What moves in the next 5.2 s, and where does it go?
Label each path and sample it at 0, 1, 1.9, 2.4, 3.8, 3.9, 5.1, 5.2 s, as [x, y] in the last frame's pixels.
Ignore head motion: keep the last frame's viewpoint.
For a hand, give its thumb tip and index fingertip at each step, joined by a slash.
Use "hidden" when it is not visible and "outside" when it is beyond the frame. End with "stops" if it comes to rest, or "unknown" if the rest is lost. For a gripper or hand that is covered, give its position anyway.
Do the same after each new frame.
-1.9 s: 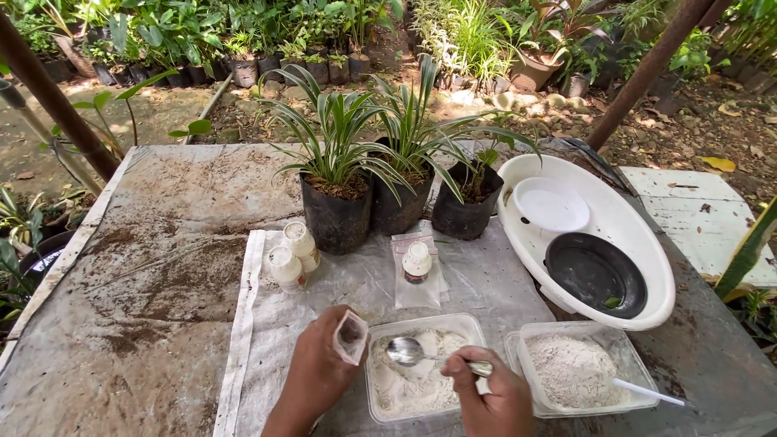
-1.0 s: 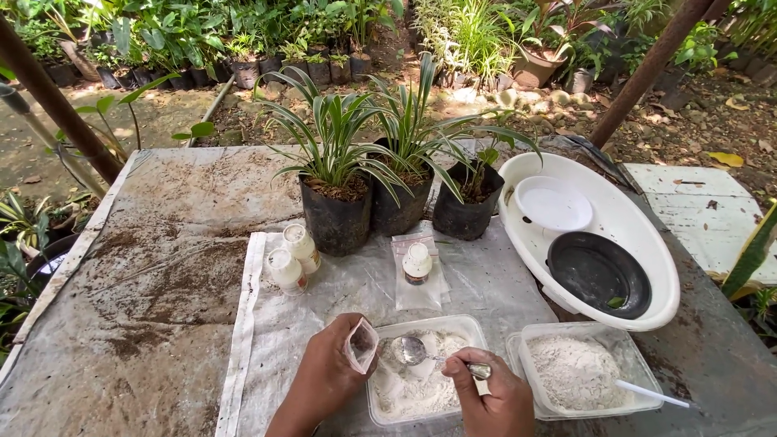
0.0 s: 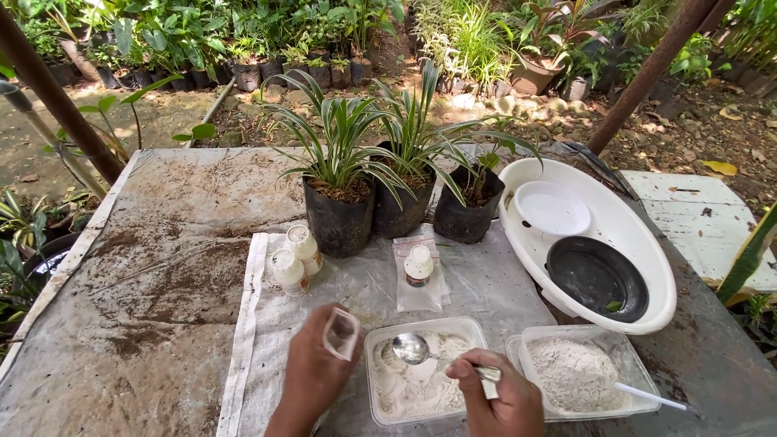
metal spoon: [442, 359] [444, 355] [420, 360] [428, 355] [457, 390] [457, 357] [479, 372] [481, 364]
small clear plastic bag: [341, 335] [359, 341] [358, 343] [358, 343] stops
left hand: [366, 340]/[353, 318] [378, 350]/[369, 341] [379, 350]/[369, 342] [380, 351]/[370, 342] [380, 352]/[370, 343] [379, 353]/[372, 335] stops
right hand: [460, 363]/[457, 366] [457, 358]/[457, 362] [428, 372]/[428, 367] [437, 373]/[433, 362] [449, 390]/[451, 384] [461, 380]/[459, 378] [470, 395]/[469, 384] [484, 385]/[480, 377]

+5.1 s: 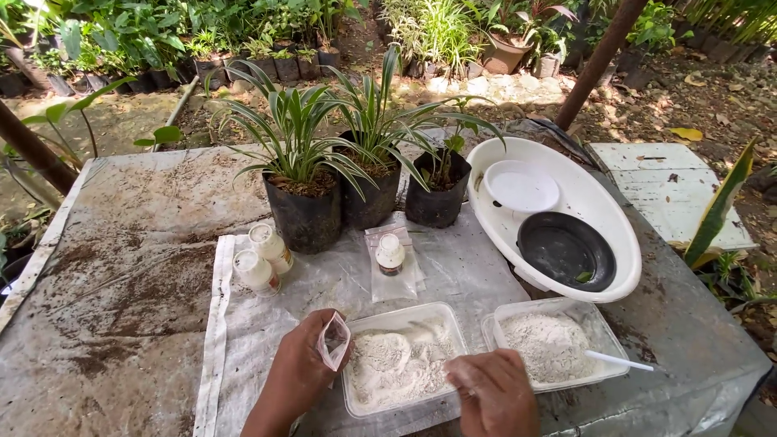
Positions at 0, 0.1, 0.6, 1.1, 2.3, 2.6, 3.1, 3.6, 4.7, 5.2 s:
metal spoon: [454, 354] [456, 346] [415, 374] [423, 364] [413, 407] [415, 395] [435, 367] [407, 376] [456, 362] [442, 365]
small clear plastic bag: [334, 342] [335, 343] [335, 342] [307, 331] [330, 337] stops
left hand: [353, 345]/[349, 330] [353, 347]/[348, 329] [354, 348]/[349, 330] [334, 336]/[326, 319] [351, 343]/[345, 319] [352, 343]/[345, 317] [351, 342]/[347, 323] stops
right hand: [447, 378]/[446, 367] [460, 366]/[455, 359] [430, 393]/[426, 390] [436, 381]/[433, 373] [429, 413]/[429, 410] [430, 398]/[431, 401] [447, 374]/[442, 371] [415, 391]/[414, 385] [469, 370]/[462, 365] [455, 378]/[449, 373]

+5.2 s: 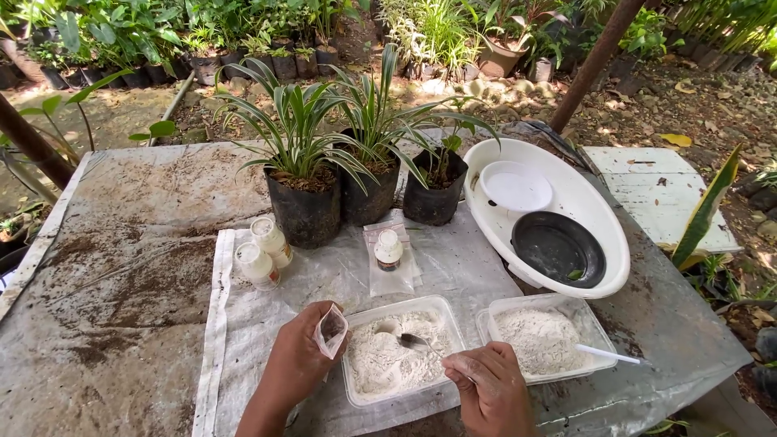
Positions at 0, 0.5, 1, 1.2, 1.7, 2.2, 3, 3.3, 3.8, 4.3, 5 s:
metal spoon: [437, 354] [430, 347] [426, 338] [423, 342] [450, 340] [453, 371] [446, 346] [438, 341] [418, 336] [426, 330] [350, 346]
small clear plastic bag: [330, 331] [330, 329] [330, 331] [329, 332] [328, 331] [330, 333] [313, 322] [291, 317] [326, 328] [333, 330] [335, 336]
left hand: [349, 336]/[345, 317] [350, 335]/[345, 314] [349, 334]/[345, 315] [349, 334]/[345, 316] [349, 335]/[344, 321] [350, 335]/[345, 320] [337, 325]/[330, 309] [323, 312]/[311, 301] [350, 333]/[339, 318] [358, 342]/[347, 310] [360, 348]/[347, 312]
right hand: [449, 367]/[444, 362] [442, 362]/[437, 358] [436, 355]/[427, 351] [435, 361]/[427, 355] [463, 356]/[456, 351] [465, 376]/[463, 378] [461, 348]/[456, 348] [446, 345]/[449, 342] [427, 342]/[428, 335] [446, 328]/[439, 334] [361, 363]/[363, 355]

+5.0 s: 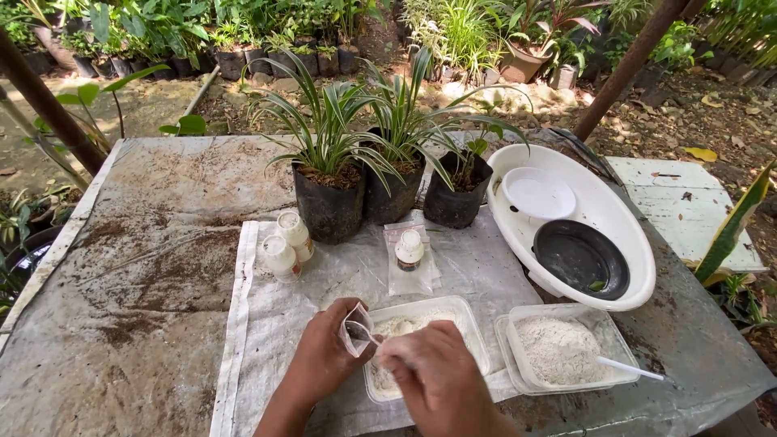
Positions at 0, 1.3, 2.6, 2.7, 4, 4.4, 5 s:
metal spoon: [376, 342] [441, 331] [433, 338] [439, 337] [432, 333] [421, 332] [419, 334]
left hand: [380, 345]/[368, 308] [375, 337]/[367, 314] [375, 336]/[367, 314] [376, 335]/[368, 313] [370, 329]/[360, 314] stops
right hand: [387, 360]/[388, 352] [467, 331]/[460, 337] [445, 342]/[445, 339] [458, 337]/[453, 338] [440, 340]/[440, 337] [431, 343]/[428, 339] [433, 339]/[430, 336]

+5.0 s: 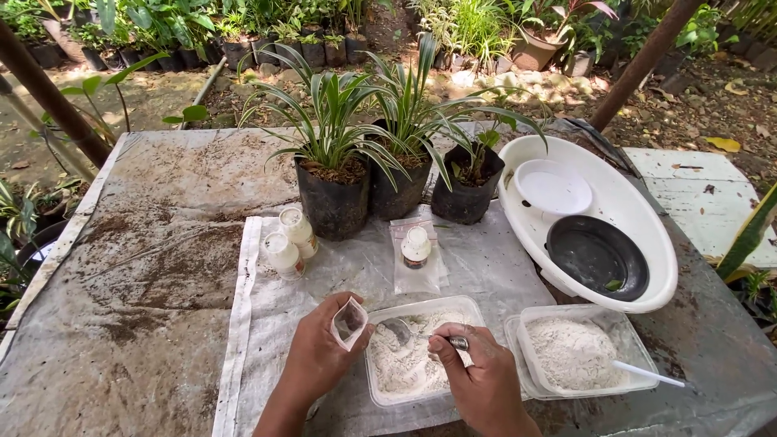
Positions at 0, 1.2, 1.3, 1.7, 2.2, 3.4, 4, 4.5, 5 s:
metal spoon: [424, 337] [424, 336] [449, 336] [466, 341] [481, 348] [460, 336] [466, 338] [484, 338] [485, 334]
small clear plastic bag: [350, 324] [352, 326] [328, 313] [357, 326] [361, 334] [367, 337] [345, 324] [362, 334] [363, 336]
left hand: [374, 330]/[365, 310] [374, 334]/[365, 313] [359, 317]/[352, 314] [379, 336]/[370, 312] [382, 340]/[375, 322] [387, 346]/[376, 317] [370, 333]/[362, 313] [382, 342]/[374, 326] [384, 343]/[376, 327]
right hand: [438, 343]/[436, 339] [440, 355]/[439, 348] [472, 349]/[467, 346] [486, 349]/[483, 347] [499, 356]/[493, 354] [492, 335]/[485, 339] [487, 350]/[485, 346] [501, 349]/[497, 342] [512, 336]/[507, 340]

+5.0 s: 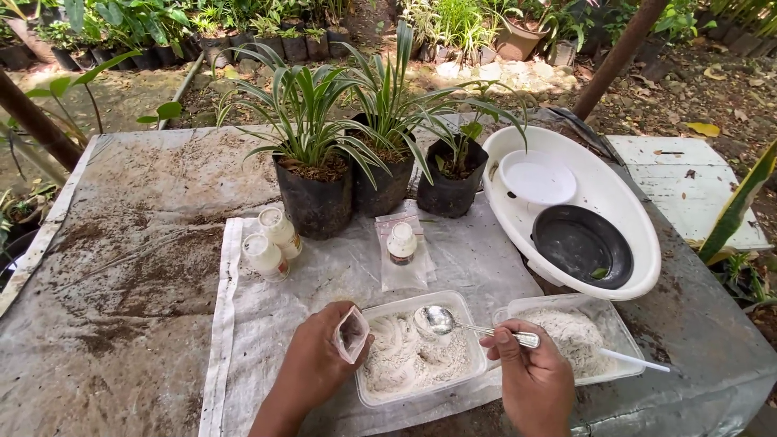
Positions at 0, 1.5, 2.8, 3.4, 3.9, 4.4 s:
metal spoon: [474, 328] [412, 335] [436, 340] [412, 358] [432, 342] [421, 344]
small clear plastic bag: [351, 335] [340, 327] [330, 324] [345, 332] stops
left hand: [373, 341]/[363, 326] [363, 328]/[352, 311] [356, 326]/[345, 309] [368, 334]/[358, 321] [368, 335]/[358, 323] [368, 336]/[360, 312]
right hand: [500, 329]/[495, 332] [424, 342]/[423, 333] [452, 345]/[451, 345] [420, 360]/[424, 355] [440, 347]/[441, 343] [426, 354]/[430, 347]

